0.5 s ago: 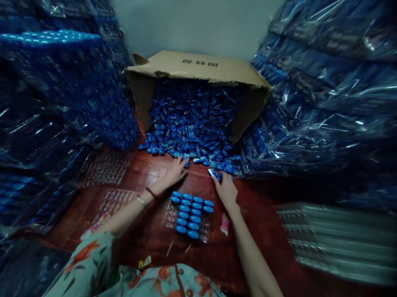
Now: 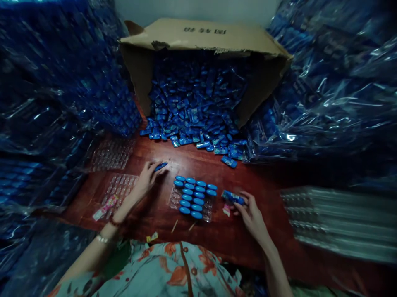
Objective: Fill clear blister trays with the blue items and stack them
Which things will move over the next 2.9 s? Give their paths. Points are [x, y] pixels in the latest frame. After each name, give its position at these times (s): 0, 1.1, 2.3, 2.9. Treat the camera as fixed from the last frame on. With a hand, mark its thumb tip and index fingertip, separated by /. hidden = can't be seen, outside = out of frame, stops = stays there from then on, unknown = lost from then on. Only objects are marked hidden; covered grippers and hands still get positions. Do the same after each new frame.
small blue oval item: [161, 167] [177, 188] stops
small blue oval item: [233, 197] [209, 196] stops
small blue oval item: hidden hidden [154, 182] [171, 194]
left hand: [161, 168]/[164, 162] [172, 183]/[179, 177] [153, 182]/[155, 177] [165, 198]/[172, 192]
right hand: [235, 200]/[236, 192] [218, 192]/[215, 184] [220, 208]/[211, 199] [213, 203]/[204, 198]

